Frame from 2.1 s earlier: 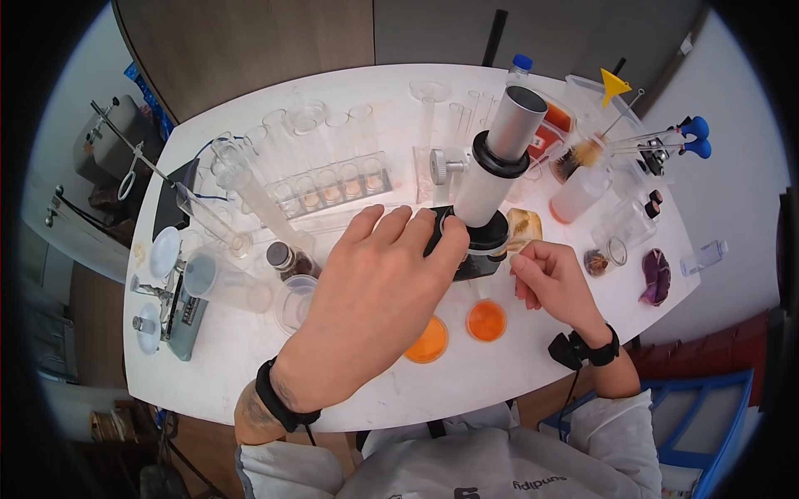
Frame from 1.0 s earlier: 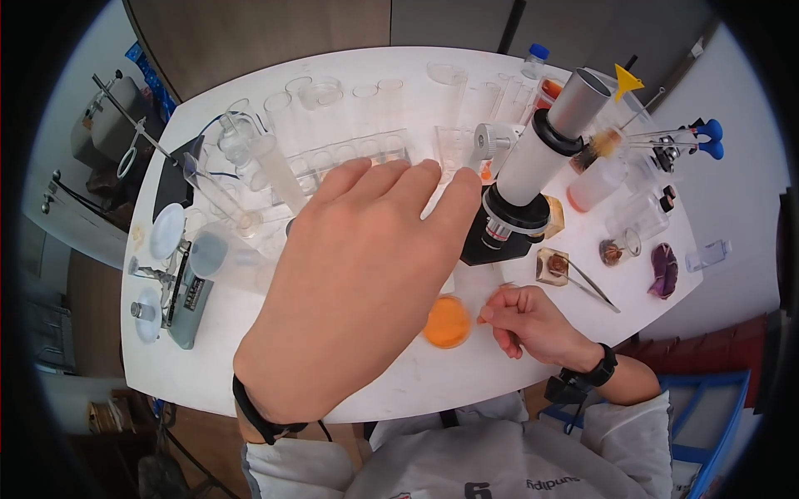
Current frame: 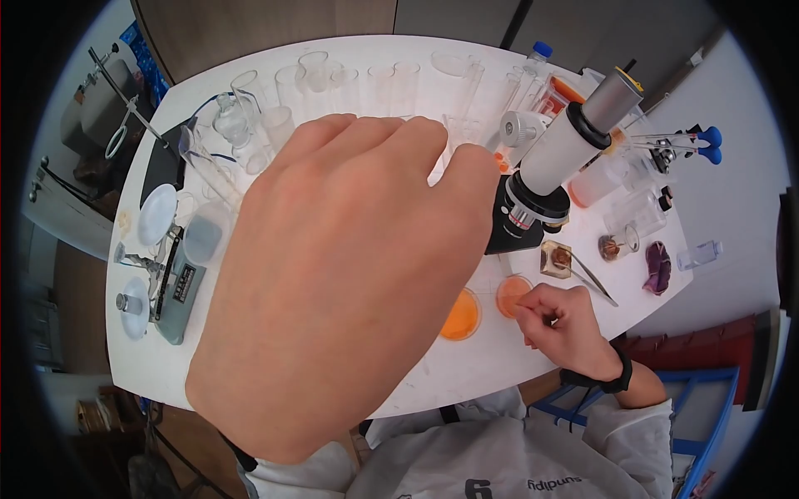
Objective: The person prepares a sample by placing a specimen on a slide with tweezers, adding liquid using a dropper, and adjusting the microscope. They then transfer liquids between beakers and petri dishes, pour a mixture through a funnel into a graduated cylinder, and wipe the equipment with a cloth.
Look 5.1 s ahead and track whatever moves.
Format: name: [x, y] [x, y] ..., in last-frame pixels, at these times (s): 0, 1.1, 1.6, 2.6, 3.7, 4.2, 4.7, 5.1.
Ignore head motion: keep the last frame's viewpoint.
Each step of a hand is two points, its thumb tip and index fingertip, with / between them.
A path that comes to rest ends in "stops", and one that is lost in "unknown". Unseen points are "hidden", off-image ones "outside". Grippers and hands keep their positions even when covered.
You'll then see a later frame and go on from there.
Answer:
clear glass microscope slide: [511, 299] hidden hidden [521, 285] [555, 290] [555, 294] [555, 294] [533, 285]
left hand: [423, 227]/[468, 159] [427, 249]/[470, 185] [432, 256]/[473, 192] [425, 245]/[458, 186] [429, 247]/[465, 189] [420, 248]/[455, 191] [428, 244]/[459, 187] [428, 245]/[460, 188]
right hand: [515, 314]/[518, 316] [490, 304]/[494, 319] [490, 303]/[483, 316] [540, 283]/[537, 292] [571, 298]/[575, 303] [567, 304]/[573, 304] [570, 301]/[577, 300] [549, 279]/[550, 291]

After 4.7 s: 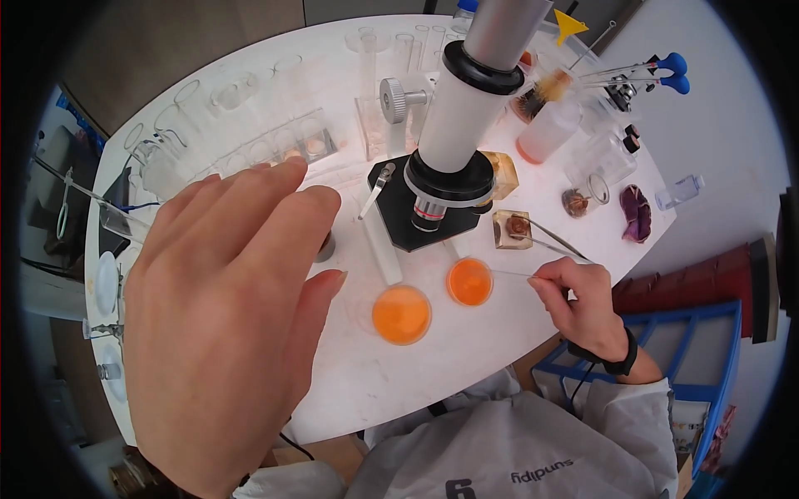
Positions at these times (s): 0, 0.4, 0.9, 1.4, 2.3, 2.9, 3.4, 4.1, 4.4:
clear glass microscope slide: [511, 274] [485, 267] [475, 267] [477, 269] hidden hidden [486, 268] [503, 255] [479, 202]
left hand: [299, 277]/[310, 204] [298, 279]/[310, 205] [308, 277]/[317, 206] [294, 263]/[308, 197] [173, 353]/[171, 370] [299, 341]/[175, 294] [291, 330]/[184, 271] [288, 327]/[193, 269] [289, 329]/[198, 271]
right hand: [531, 280]/[540, 278] [503, 256]/[507, 270] [492, 258]/[498, 270] [501, 256]/[503, 272] [568, 241]/[577, 258] [539, 261]/[544, 236] [507, 280]/[500, 254] [522, 266]/[520, 238] [503, 216]/[509, 181]

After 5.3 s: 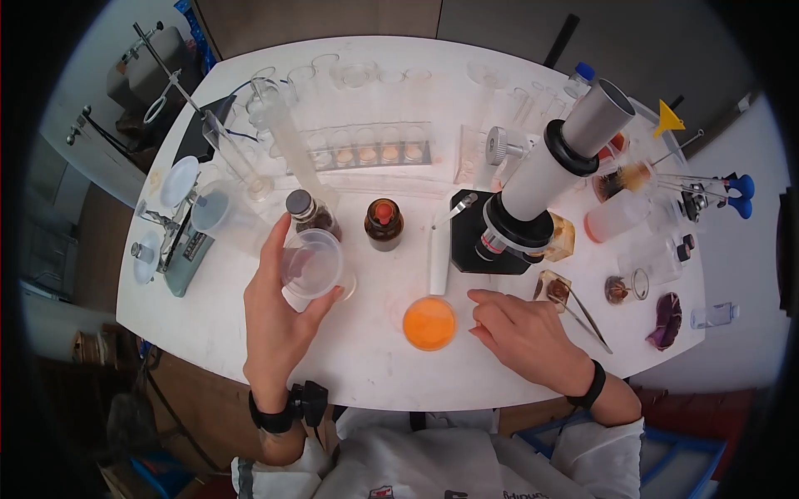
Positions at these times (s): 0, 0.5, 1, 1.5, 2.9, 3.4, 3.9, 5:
clear glass microscope slide: hidden hidden [528, 289] [507, 264] stops
small petri dish: [498, 321] [498, 321] [498, 321] [498, 321] [499, 320] [502, 326] [471, 340] [369, 325]
clear plastic measuring cup: [316, 266] [317, 266] [319, 268] [319, 266] [318, 295] [327, 333] [338, 345] [331, 343]
left hand: [334, 294]/[288, 212] [335, 293]/[289, 212] [336, 292]/[288, 213] [335, 293]/[288, 211] [335, 317]/[291, 233] [344, 355]/[307, 269] [351, 369]/[316, 283] [357, 383]/[321, 310]
right hand: [482, 330]/[489, 317] [475, 319]/[477, 310] [531, 309]/[552, 298] [512, 305]/[531, 290] [495, 348]/[516, 307] [497, 350]/[519, 310] [461, 378]/[492, 321] [390, 362]/[337, 315]

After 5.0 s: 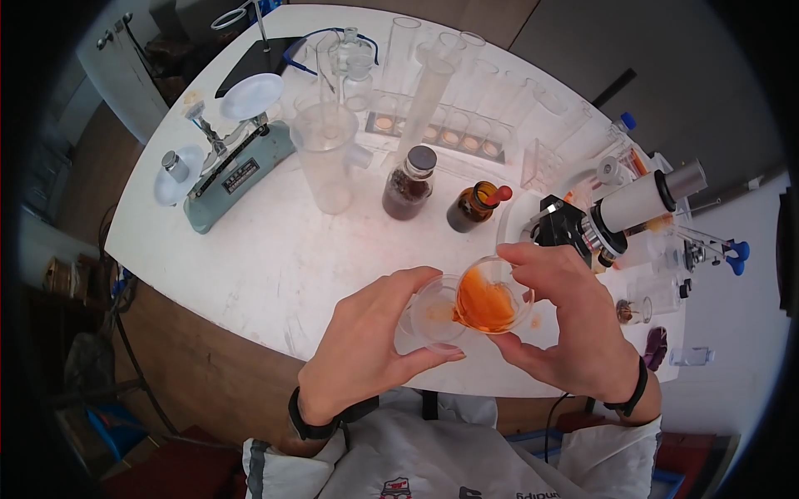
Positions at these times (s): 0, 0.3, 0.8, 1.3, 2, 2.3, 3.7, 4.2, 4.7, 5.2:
small petri dish: [494, 294] [481, 297] [457, 309] [459, 316] [467, 313] [551, 286] [541, 321] stops
large petri dish: [491, 308] [491, 308] [491, 308] [491, 308] [491, 308] [491, 308] [491, 308] [491, 308] [523, 311] [503, 295]
right hand: [499, 334]/[508, 275] [500, 330]/[488, 290] [480, 341]/[472, 329] [470, 365]/[468, 371] [488, 354]/[475, 363] [532, 322]/[575, 273] [518, 348]/[545, 294] [493, 335]/[518, 285] [514, 351]/[555, 283] [510, 338]/[522, 258]

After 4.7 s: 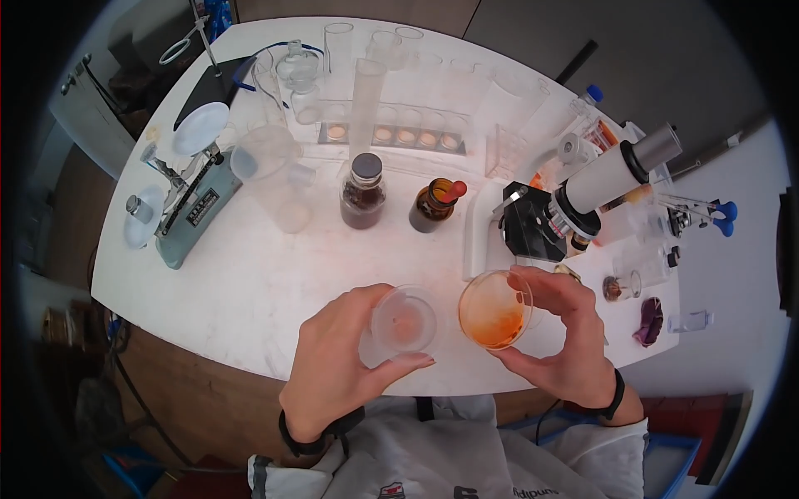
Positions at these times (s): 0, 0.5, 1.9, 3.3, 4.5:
large petri dish: [494, 308] [464, 298] [436, 328] [477, 312] [504, 357]
purple cloth: [649, 322] [649, 322] [649, 322] [649, 322] [501, 363]
left hand: [428, 362]/[392, 293] [432, 361]/[392, 291] [426, 359]/[393, 295] [404, 358]/[356, 283] [506, 389]/[513, 309]
right hand: [490, 350]/[522, 277] [480, 339]/[473, 260] [456, 357]/[424, 371] [642, 321]/[655, 322] [499, 403]/[507, 368]

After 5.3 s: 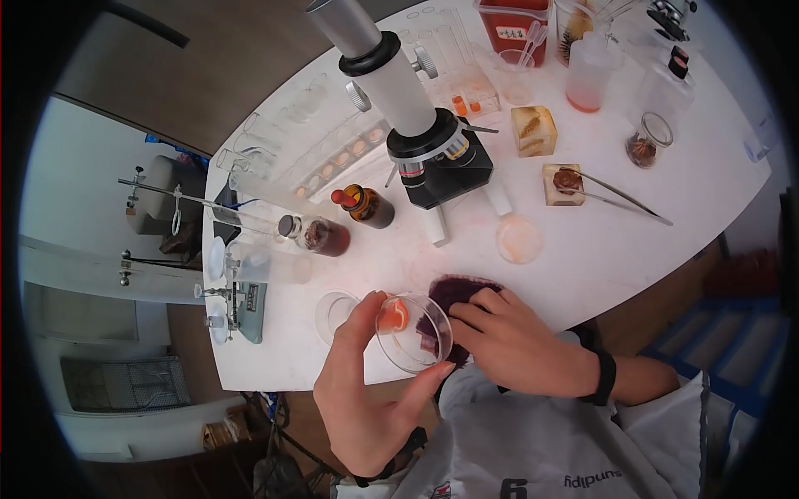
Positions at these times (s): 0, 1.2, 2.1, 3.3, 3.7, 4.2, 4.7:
small petri dish: [519, 240] [519, 240] [519, 240] [457, 264] [455, 273] [454, 273] [460, 276]
large petri dish: [413, 332] [458, 300] [455, 272] hidden hidden hidden hidden
purple cloth: [459, 312] [575, 337] [655, 278] [538, 235] [510, 232] [562, 254] [512, 249]
left hand: [447, 366]/[374, 297] [479, 337]/[446, 263] [472, 300]/[438, 243] [475, 292]/[428, 228] [473, 301]/[428, 240] [472, 302]/[431, 240] [475, 303]/[435, 243]
right hand: [473, 341]/[451, 323] [604, 337]/[568, 300] [685, 286]/[658, 262] [537, 280]/[520, 242] [510, 267]/[493, 237] [568, 286]/[542, 261] [524, 286]/[498, 262]

